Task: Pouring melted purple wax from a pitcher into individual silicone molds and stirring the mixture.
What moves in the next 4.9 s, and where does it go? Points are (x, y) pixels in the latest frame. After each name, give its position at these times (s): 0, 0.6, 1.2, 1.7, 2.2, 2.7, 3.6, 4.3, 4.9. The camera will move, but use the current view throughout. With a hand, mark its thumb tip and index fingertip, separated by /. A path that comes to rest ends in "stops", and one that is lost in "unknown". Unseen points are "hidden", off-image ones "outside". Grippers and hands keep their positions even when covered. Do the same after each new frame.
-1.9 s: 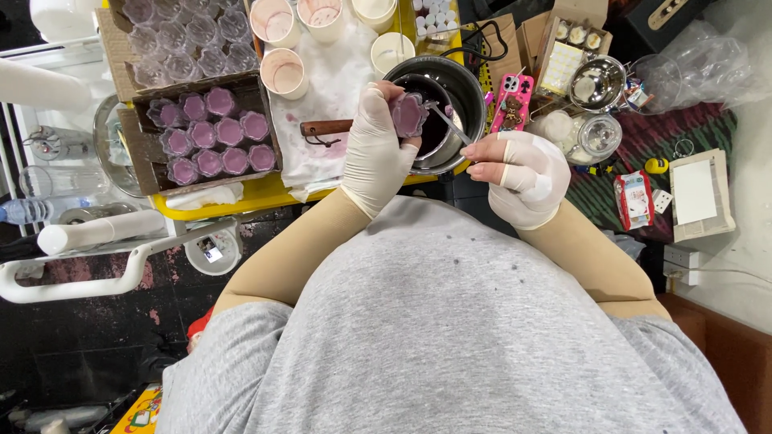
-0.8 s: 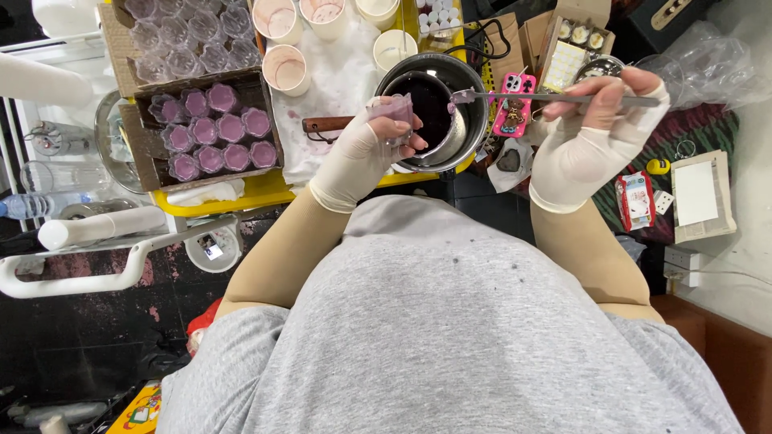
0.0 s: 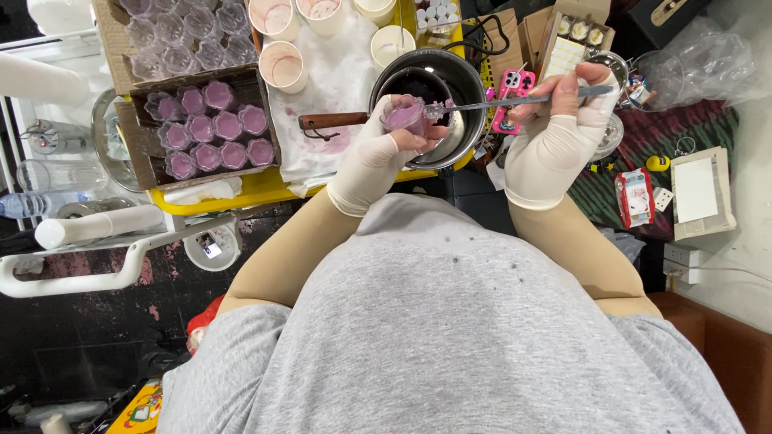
clear flower-shaped cup of purple wax: (405, 117) (419, 121) (416, 129) (415, 126) (417, 127) (417, 133) (412, 128) (427, 137) (425, 135)
long thin metal stirring spoon: (521, 100) (519, 100) (529, 129) (541, 124) (552, 110) (518, 129) (459, 166) (480, 145) (464, 156)
left hand: (413, 140)/(417, 102) (427, 142)/(430, 109) (421, 149)/(428, 122) (424, 149)/(429, 121) (433, 145)/(422, 105) (433, 158)/(428, 102) (440, 143)/(419, 109) (439, 155)/(435, 121) (448, 153)/(435, 113)
right hand: (575, 80)/(576, 73) (574, 80)/(578, 75) (582, 116)/(590, 117) (599, 105)/(604, 111) (617, 98)/(621, 99) (583, 145)/(596, 128) (466, 192)/(475, 192) (463, 174)/(476, 174) (459, 187)/(468, 192)

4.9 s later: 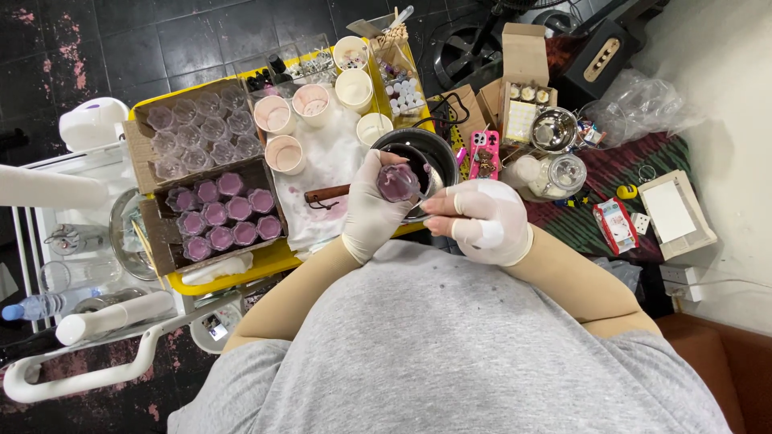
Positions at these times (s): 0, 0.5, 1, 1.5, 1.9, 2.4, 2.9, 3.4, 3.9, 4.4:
clear flower-shaped cup of purple wax: (398, 183) (390, 182) (391, 193) (398, 201) (398, 197) (389, 191) (374, 184) (336, 194) (339, 197) (343, 195)
long thin metal stirring spoon: (427, 195) (434, 195) (430, 198) (420, 212) (414, 201) (426, 198) (461, 151) (426, 162) (435, 154) (433, 164)
left hand: (420, 196)/(403, 163) (417, 192)/(400, 165) (413, 208)/(405, 180) (416, 215)/(405, 189) (416, 208)/(404, 185) (408, 209)/(401, 182) (399, 195)/(380, 167) (370, 198)/(342, 183) stops
right hand: (429, 222)/(434, 224) (454, 222)/(459, 223) (452, 215)/(463, 214) (439, 203)/(434, 212) (427, 211)/(434, 216) (446, 207)/(452, 213) (495, 143)/(508, 139) (431, 164)/(443, 161) (439, 157)/(448, 156) (435, 170)/(444, 174)

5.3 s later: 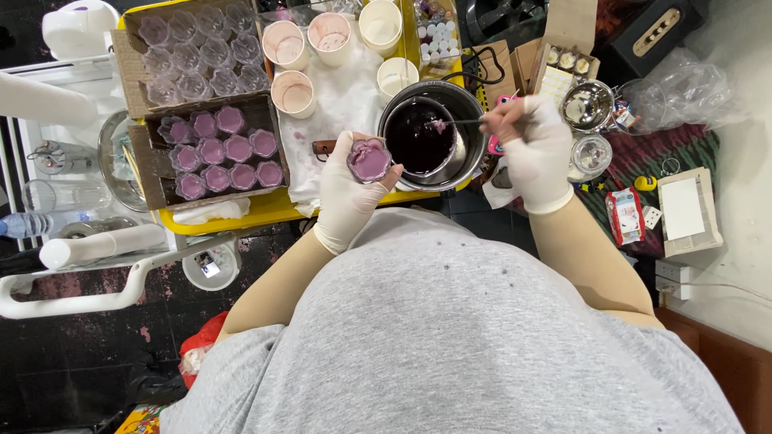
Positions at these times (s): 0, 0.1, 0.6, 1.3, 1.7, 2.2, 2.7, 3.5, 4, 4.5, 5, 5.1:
long thin metal stirring spoon: (482, 121) (490, 115) (490, 131) (466, 136) (460, 148) (455, 151) (449, 154) (449, 145) (483, 123) (473, 135) (473, 130) (476, 126)
right hand: (493, 119)/(506, 118) (506, 108)/(520, 107) (515, 124)/(529, 124) (468, 143)/(480, 146) (463, 145)/(469, 145) (460, 154)/(464, 150) (451, 151)/(456, 148) (453, 160)/(456, 158) (505, 120)/(509, 118) (489, 130)/(492, 124) (492, 123)/(495, 118) (491, 121)/(494, 116)

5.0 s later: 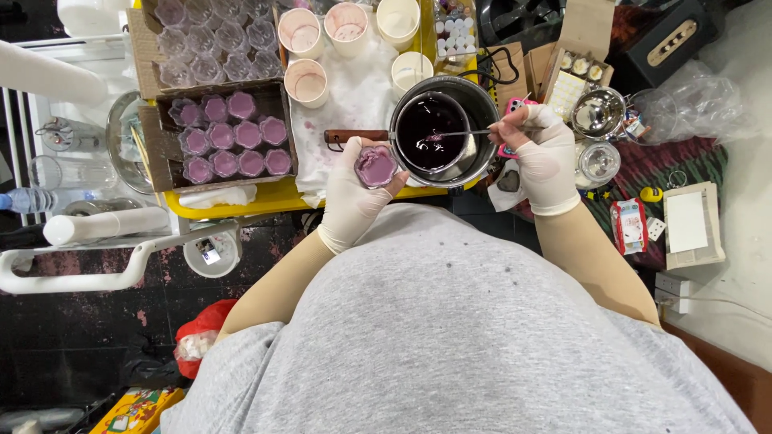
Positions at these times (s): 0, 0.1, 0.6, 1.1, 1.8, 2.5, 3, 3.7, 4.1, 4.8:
right hand: (505, 126)/(508, 120) (504, 124)/(507, 118) (505, 123)/(509, 118) (506, 122)/(508, 116) (513, 122)/(517, 116) (525, 115)/(530, 111) (512, 122)/(514, 111) (525, 112)/(525, 102) (525, 106)/(522, 99) (490, 137)/(490, 128)

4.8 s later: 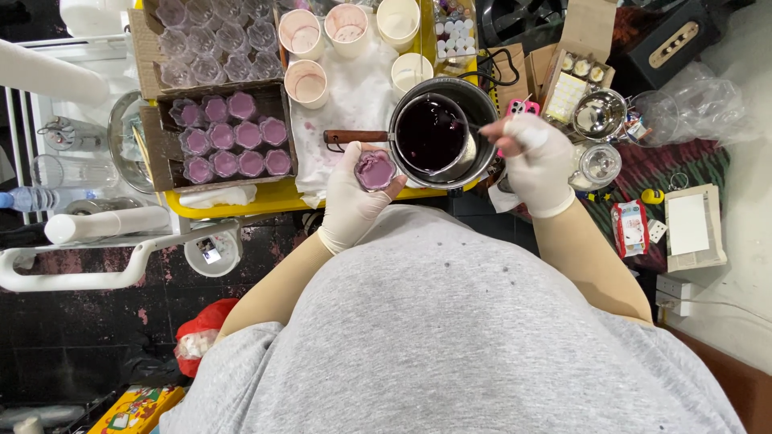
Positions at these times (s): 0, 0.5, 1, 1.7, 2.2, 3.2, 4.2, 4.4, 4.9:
clear flower-shaped cup of purple wax: (375, 170) (374, 172) (375, 169) (378, 169) (376, 169) (375, 170) (396, 158) (400, 145) (413, 135)
long thin metal stirring spoon: (482, 130) (458, 140) (487, 132) (520, 126) (526, 122) (528, 111) (516, 107) (512, 122) (463, 177)
left hand: (406, 179)/(384, 156) (405, 179)/(382, 157) (407, 178)/(383, 156) (410, 179)/(389, 155) (408, 177)/(385, 155) (408, 177)/(385, 158) (420, 173)/(395, 135) (421, 162)/(400, 116) (443, 144)/(409, 117)
right hand: (491, 136)/(491, 128) (456, 160)/(457, 154) (527, 117)/(520, 110) (571, 102)/(564, 92) (581, 100)/(571, 91) (582, 88)/(574, 78) (590, 90)/(570, 84) (581, 122)/(582, 116) (466, 249)/(469, 217)

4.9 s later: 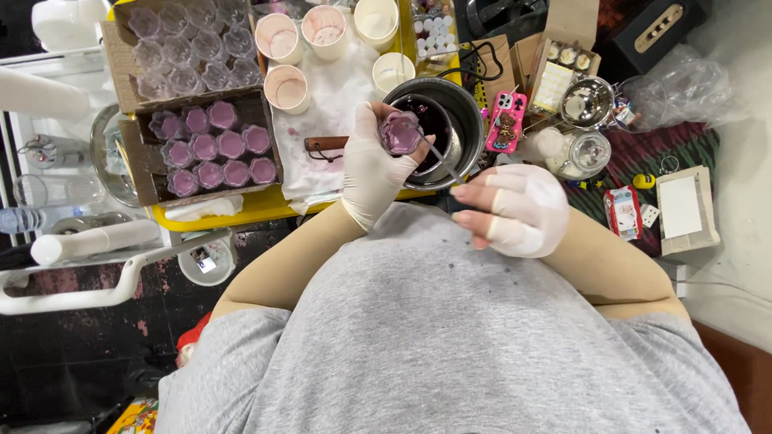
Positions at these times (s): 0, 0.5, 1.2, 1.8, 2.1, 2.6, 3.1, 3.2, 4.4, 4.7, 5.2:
clear flower-shaped cup of purple wax: (401, 133) (402, 126) (395, 148) (410, 135) (424, 136) (432, 135) (398, 135) (395, 135) (371, 144) (370, 129) (373, 134)
long thin metal stirring spoon: (452, 172) (425, 170) (411, 149) (425, 173) (454, 171) (480, 172) (426, 171) (420, 170) (370, 170) (374, 165) (397, 160)
left hand: (432, 140)/(396, 115) (426, 142)/(405, 104) (424, 154)/(399, 124) (439, 136)/(416, 114) (460, 134)/(427, 112) (457, 147)/(421, 107) (433, 141)/(392, 120) (430, 140)/(389, 117) (404, 156)/(371, 125) (391, 133)/(370, 111) (402, 143)/(373, 113)
right hand: (461, 244)/(461, 212) (416, 231)/(410, 212) (414, 161)/(424, 155) (421, 238)/(423, 219) (456, 251)/(461, 223) (480, 239)/(484, 214) (422, 232)/(422, 206) (414, 234)/(413, 208) (382, 178)/(378, 171) (364, 223)/(363, 206) (392, 219)/(399, 199)

